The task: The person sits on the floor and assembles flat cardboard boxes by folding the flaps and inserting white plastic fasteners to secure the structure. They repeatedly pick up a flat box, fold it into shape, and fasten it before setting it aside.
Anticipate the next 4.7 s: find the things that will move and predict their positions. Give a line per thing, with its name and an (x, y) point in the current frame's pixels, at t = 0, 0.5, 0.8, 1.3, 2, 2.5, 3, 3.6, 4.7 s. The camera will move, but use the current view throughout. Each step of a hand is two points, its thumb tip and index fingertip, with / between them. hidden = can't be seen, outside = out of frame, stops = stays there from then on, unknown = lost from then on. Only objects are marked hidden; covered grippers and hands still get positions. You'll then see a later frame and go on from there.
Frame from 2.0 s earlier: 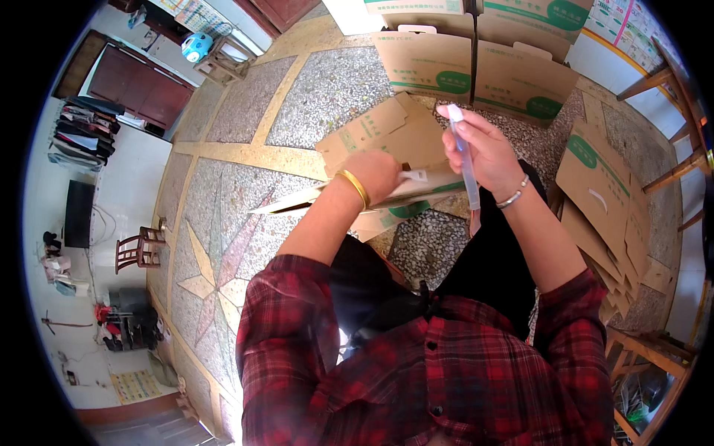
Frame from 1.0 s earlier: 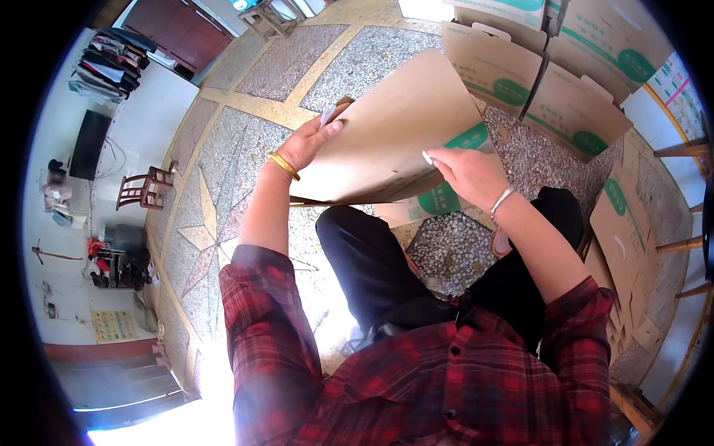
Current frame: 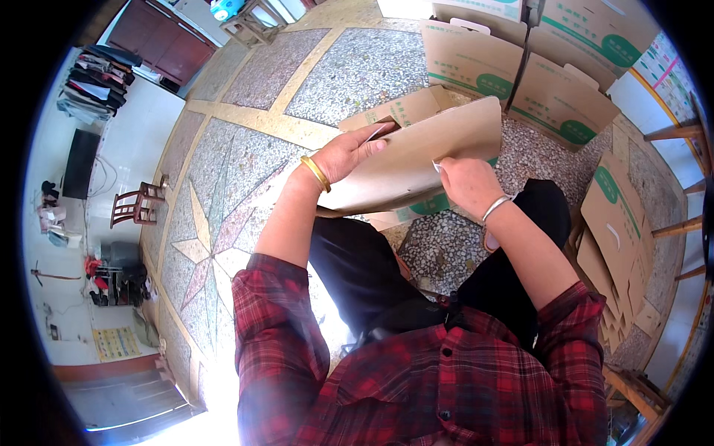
flat cardboard box with green print: (407, 162) (408, 163) (406, 162) (417, 165) (443, 193) (447, 204) (448, 204) (447, 202) (449, 210)
white plastic handle strap: (437, 166) (438, 166) (429, 163) (443, 160) (462, 185) hidden hidden hidden hidden
white plastic fastener backing strip: (379, 130) (373, 133) (373, 133) (385, 142) (444, 180) (456, 191) (462, 190) (464, 185) (462, 191)
left hand: (388, 143)/(392, 127) (386, 144)/(390, 139) (385, 145)/(386, 149) (397, 157)/(396, 160) (440, 193)/(442, 185) (453, 195)/(457, 180) (461, 192)/(466, 186) (462, 181)/(466, 180) (456, 193)/(455, 190)
right hand: (445, 172)/(452, 174) (450, 171)/(453, 172) (434, 169)/(438, 171) (445, 162)/(452, 167) (466, 195)/(467, 192) (467, 207)/(470, 203) (466, 207)/(467, 197) (469, 198)/(467, 191) (474, 202)/(474, 198)

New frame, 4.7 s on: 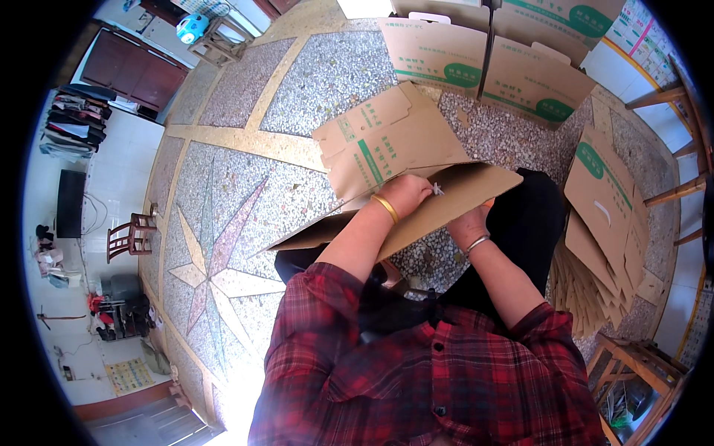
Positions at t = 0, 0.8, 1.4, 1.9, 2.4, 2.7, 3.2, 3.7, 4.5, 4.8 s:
flat cardboard box with green print: (424, 210) (429, 207) (424, 209) (424, 209) (424, 211) (420, 210) (409, 219) (432, 204) (477, 165) (475, 177)
white plastic handle strap: hidden hidden hidden hidden hidden hidden hidden (464, 246) (510, 185) (491, 211)
white plastic fastener backing strip: (435, 190) (443, 196) (442, 197) (441, 197) (441, 201) (438, 202) (434, 204) (444, 178) hidden hidden
left hand: (430, 192)/(428, 189) (439, 197)/(432, 197) (438, 199)/(442, 193) (437, 196)/(441, 192) (438, 197)/(443, 191) (437, 197)/(450, 188) (430, 195)/(438, 179) (436, 180)/(446, 171) (484, 146)/(493, 146) (488, 157)/(502, 157)
right hand: (449, 199)/(449, 194) (445, 207)/(444, 198) (439, 208)/(441, 200) (434, 209)/(437, 197) (435, 217)/(435, 207) (436, 210)/(436, 199) (427, 235)/(428, 225) (448, 213)/(441, 221) (513, 197)/(510, 165) (493, 215)/(481, 207)

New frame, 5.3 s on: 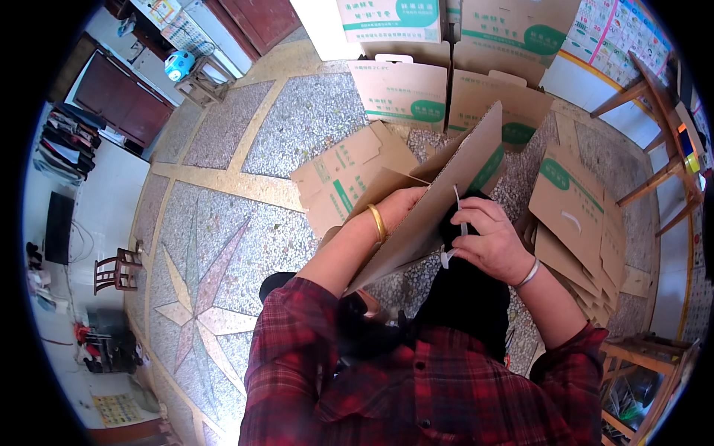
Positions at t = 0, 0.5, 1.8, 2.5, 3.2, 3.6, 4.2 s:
flat cardboard box with green print: (430, 201) (425, 207) (415, 190) (426, 196) (426, 198) (426, 196) (425, 205)
white plastic handle strap: (462, 223) (462, 207) (440, 187) (457, 188) (454, 195) (462, 185) (461, 195)
left hand: (437, 216)/(448, 203) (416, 232)/(426, 219) (393, 207)/(403, 201) (409, 215)/(416, 207) (407, 221)/(419, 217) (414, 223)/(424, 214) (417, 223)/(429, 220)
right hand: (460, 254)/(463, 246) (447, 248)/(442, 235) (430, 229)/(412, 217) (431, 221)/(439, 220) (426, 225)/(431, 225) (432, 222)/(442, 222) (441, 235)/(441, 235)

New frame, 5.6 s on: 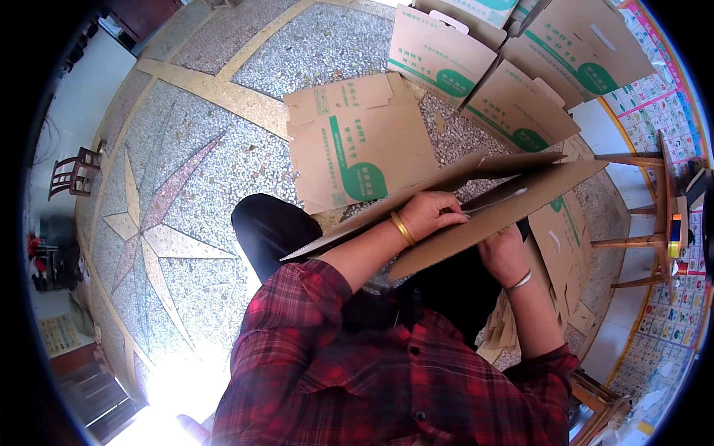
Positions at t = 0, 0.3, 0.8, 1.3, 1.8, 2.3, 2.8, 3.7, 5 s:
flat cardboard box with green print: (469, 212) (478, 212) (483, 210) (486, 213) (485, 215) (489, 217) (483, 217) (495, 217) (504, 199)
white plastic fastener backing strip: (489, 204) (491, 209) (491, 209) (492, 211) (492, 214) (488, 211) (491, 212) (500, 214) hidden
left hand: (463, 221)/(459, 213) (459, 225)/(459, 219) (460, 224)/(458, 219) (464, 225)/(459, 221) (458, 227)/(458, 222) (457, 222)/(454, 220) (454, 223)/(462, 220) (462, 237)/(473, 225) (452, 228)/(457, 212)
right hand: (478, 233)/(476, 222) (478, 240)/(477, 225) (478, 239)/(475, 226) (480, 241)/(479, 228) (477, 242)/(476, 229) (475, 240)/(476, 229) (478, 238)/(475, 224) (495, 240)/(495, 231) (538, 213)/(538, 179)

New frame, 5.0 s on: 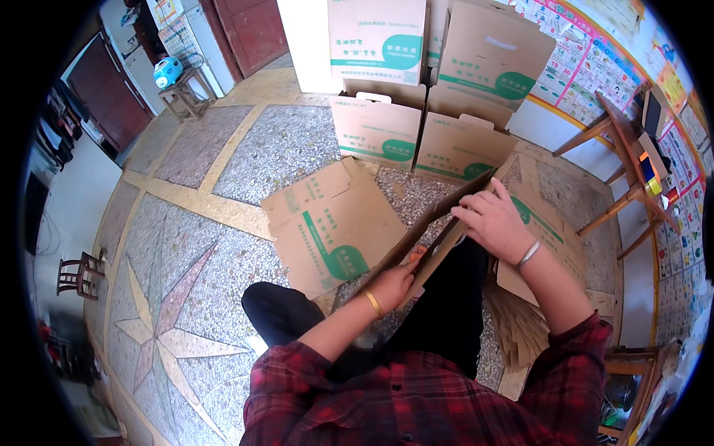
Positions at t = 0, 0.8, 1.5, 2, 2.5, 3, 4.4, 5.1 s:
flat cardboard box with green print: (437, 236) (417, 245) (578, 182) (555, 266) (543, 246) (540, 238) stops
white plastic handle strap: hidden hidden (598, 221) (559, 288) (544, 262) hidden (544, 261) (544, 261)
flat cardboard box with green print: (331, 226) (331, 226) (331, 226) (331, 226) (331, 226) (331, 226) (332, 227) (311, 216)
left hand: (413, 276)/(416, 262) (365, 304)/(372, 280) (356, 273)/(365, 261) (344, 265)/(352, 262) (322, 259)/(330, 259) (288, 240)/(296, 237) (303, 244)/(310, 243) (301, 242)/(309, 240)
right hand: (474, 234)/(457, 209) (445, 224)/(448, 217) (632, 224)/(629, 220) (566, 314)/(565, 312) (544, 282)/(540, 293) (425, 184)/(422, 188) (393, 253)/(396, 261) (372, 227)/(367, 235)

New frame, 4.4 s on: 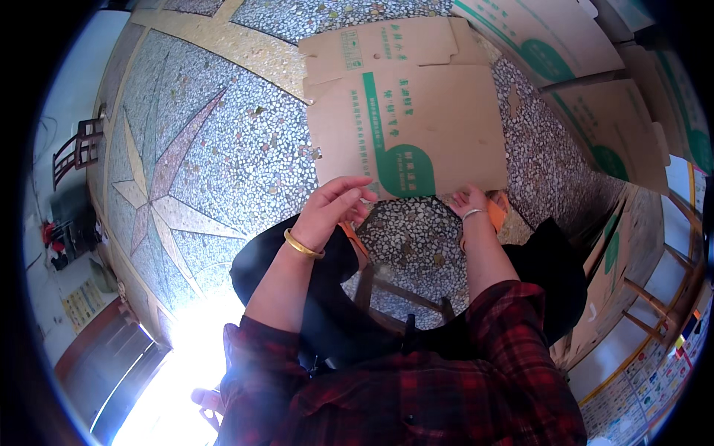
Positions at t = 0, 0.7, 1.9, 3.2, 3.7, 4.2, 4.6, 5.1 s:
flat cardboard box with green print: (404, 117) (387, 111) (379, 139) (486, 201) (500, 143) (482, 43) (436, 100) (491, 271)
left hand: (356, 191)/(369, 182) (354, 190)/(368, 180) (331, 235)/(327, 197) (331, 194)/(333, 177) (219, 211)/(244, 171) unknown
right hand: (468, 180)/(464, 187) (468, 159)/(454, 162) (470, 236)/(459, 246) (534, 304)/(539, 270) (542, 334)/(549, 300) (509, 245)/(506, 242) (514, 263)/(511, 236) (547, 331)/(528, 286)

